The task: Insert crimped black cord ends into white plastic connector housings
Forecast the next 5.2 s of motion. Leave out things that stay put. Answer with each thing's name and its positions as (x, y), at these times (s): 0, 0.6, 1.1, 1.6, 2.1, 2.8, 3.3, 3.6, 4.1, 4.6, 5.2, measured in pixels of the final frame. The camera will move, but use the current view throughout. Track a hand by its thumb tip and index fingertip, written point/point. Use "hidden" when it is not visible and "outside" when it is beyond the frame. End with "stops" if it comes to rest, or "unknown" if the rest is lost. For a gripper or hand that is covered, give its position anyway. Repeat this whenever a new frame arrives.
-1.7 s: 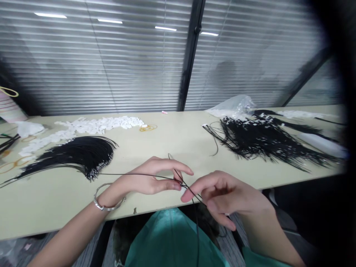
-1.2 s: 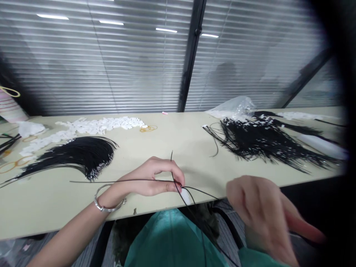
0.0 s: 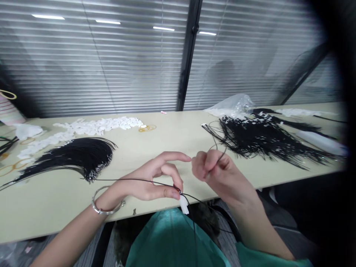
white connector housing with black cords: (184, 205) (184, 203) (183, 202) (183, 198) (183, 196) (183, 197) (183, 198) (182, 197) (186, 188) (187, 188) (183, 192)
black crimped cord: (224, 153) (242, 185) (239, 199) (237, 218) (234, 212) (234, 211) (232, 212) (230, 207) (226, 195) (231, 180) (224, 186)
left hand: (175, 199)/(187, 160) (175, 198)/(184, 162) (175, 197)/(184, 163) (175, 191)/(182, 161) (175, 192)/(184, 163) (175, 193)/(183, 164) (174, 194)/(182, 164) (174, 190)/(178, 162) (176, 188)/(176, 161) (175, 187)/(175, 163) (177, 187)/(168, 168)
right hand: (211, 170)/(206, 170) (186, 187)/(181, 186) (192, 191)/(182, 189) (197, 195)/(177, 181) (195, 194)/(176, 171) (194, 197)/(174, 174) (192, 198)/(172, 175) (187, 195)/(170, 172) (191, 186)/(173, 170) (188, 177)/(185, 178) (185, 178)/(181, 183)

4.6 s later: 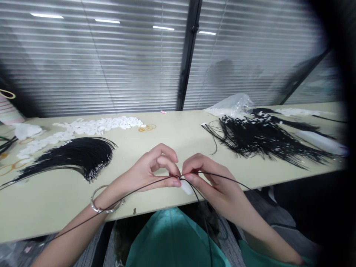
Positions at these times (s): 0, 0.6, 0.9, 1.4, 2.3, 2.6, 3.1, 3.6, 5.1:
white connector housing with black cords: (186, 187) (182, 191) (181, 192) (181, 192) (182, 193) stops
black crimped cord: (231, 179) (224, 185) (223, 195) (227, 192) (224, 183) (231, 179) (224, 186) (225, 186) (131, 156)
left hand: (175, 186)/(175, 162) (176, 186)/(168, 168) (176, 187)/(167, 167) (176, 187)/(168, 169) (177, 187)/(168, 170) (177, 191)/(171, 171) (174, 192)/(169, 173) (174, 195)/(170, 174) (172, 190)/(165, 172)
right hand: (188, 176)/(185, 177) (185, 177)/(181, 182) (186, 181)/(180, 185) (188, 184)/(185, 181) (184, 181)/(183, 182) (189, 177)/(186, 179) (190, 187)/(188, 184) (188, 186)/(187, 184) (184, 182)/(187, 186)

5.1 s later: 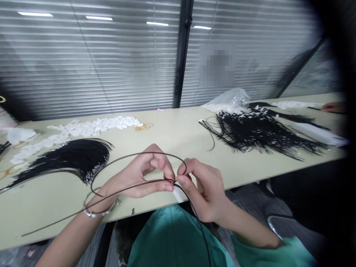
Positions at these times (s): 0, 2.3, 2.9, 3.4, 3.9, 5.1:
white connector housing with black cords: (179, 194) (171, 148) (157, 149) (158, 151) (160, 152) (154, 144)
black crimped cord: (125, 156) (126, 148) (125, 133) (165, 129) (165, 127) (186, 131)
left hand: (168, 189)/(161, 171) (167, 150)/(166, 148) (158, 145)/(159, 148) (158, 148)/(160, 150) (159, 145)/(159, 147) (155, 141)/(156, 141)

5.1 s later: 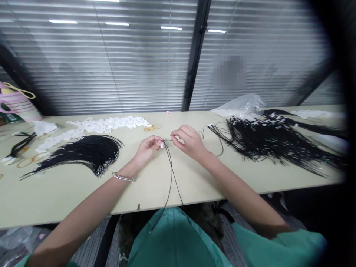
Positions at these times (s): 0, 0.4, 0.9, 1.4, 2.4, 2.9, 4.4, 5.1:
white connector housing with black cords: (162, 145) (164, 145) (163, 146) (169, 160) (166, 150) stops
black crimped cord: (195, 134) (199, 141) (198, 147) (186, 127) (195, 129) (187, 130) (198, 143) (199, 147)
left hand: (164, 141)/(164, 142) (164, 143)/(165, 141) (164, 142)/(166, 142) (172, 155)/(173, 157) (166, 145)/(167, 147) stops
right hand: (173, 137)/(172, 137) (171, 141)/(169, 143) (179, 127)/(177, 130) (191, 123)/(190, 126) (210, 117)/(198, 121) (170, 137)/(165, 140) (169, 141)/(170, 142) (169, 141)/(170, 142)

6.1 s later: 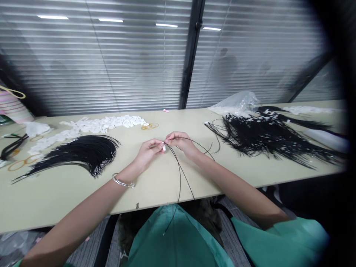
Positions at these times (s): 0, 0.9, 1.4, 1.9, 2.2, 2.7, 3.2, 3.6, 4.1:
white connector housing with black cords: (164, 148) (162, 150) (162, 151) (162, 147) (162, 146) (158, 142) (156, 139) (144, 137) (158, 145)
black crimped cord: (197, 143) (196, 147) (196, 149) (196, 144) (194, 134) (192, 129) (191, 129) (161, 148) (192, 135)
left hand: (164, 145)/(165, 146) (165, 147)/(163, 149) (163, 149)/(163, 150) (164, 145)/(162, 146) (162, 145)/(162, 145) (160, 142)/(161, 136) (158, 140)/(157, 135) (144, 138)/(143, 137) (160, 143)/(161, 141)
right hand: (167, 142)/(168, 142) (164, 145)/(166, 146) (164, 147)/(166, 148) (164, 140)/(165, 142) (170, 130)/(167, 137) (192, 121)/(172, 134) (187, 121)/(171, 134) (167, 143)/(162, 142) (166, 141)/(157, 134)

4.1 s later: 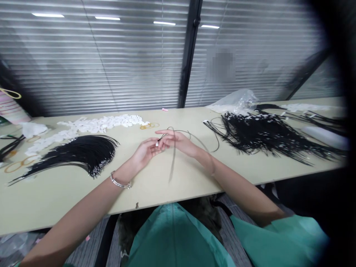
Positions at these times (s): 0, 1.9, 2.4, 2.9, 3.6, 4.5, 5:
black crimped cord: hidden hidden (100, 137) (114, 139) (132, 131) (193, 135) (193, 135)
right hand: (165, 141)/(156, 134) (126, 142)/(122, 143) (117, 143)/(123, 143) (123, 123)/(124, 126) (162, 128)/(161, 126) (162, 142)/(161, 145) (161, 143)/(161, 147)

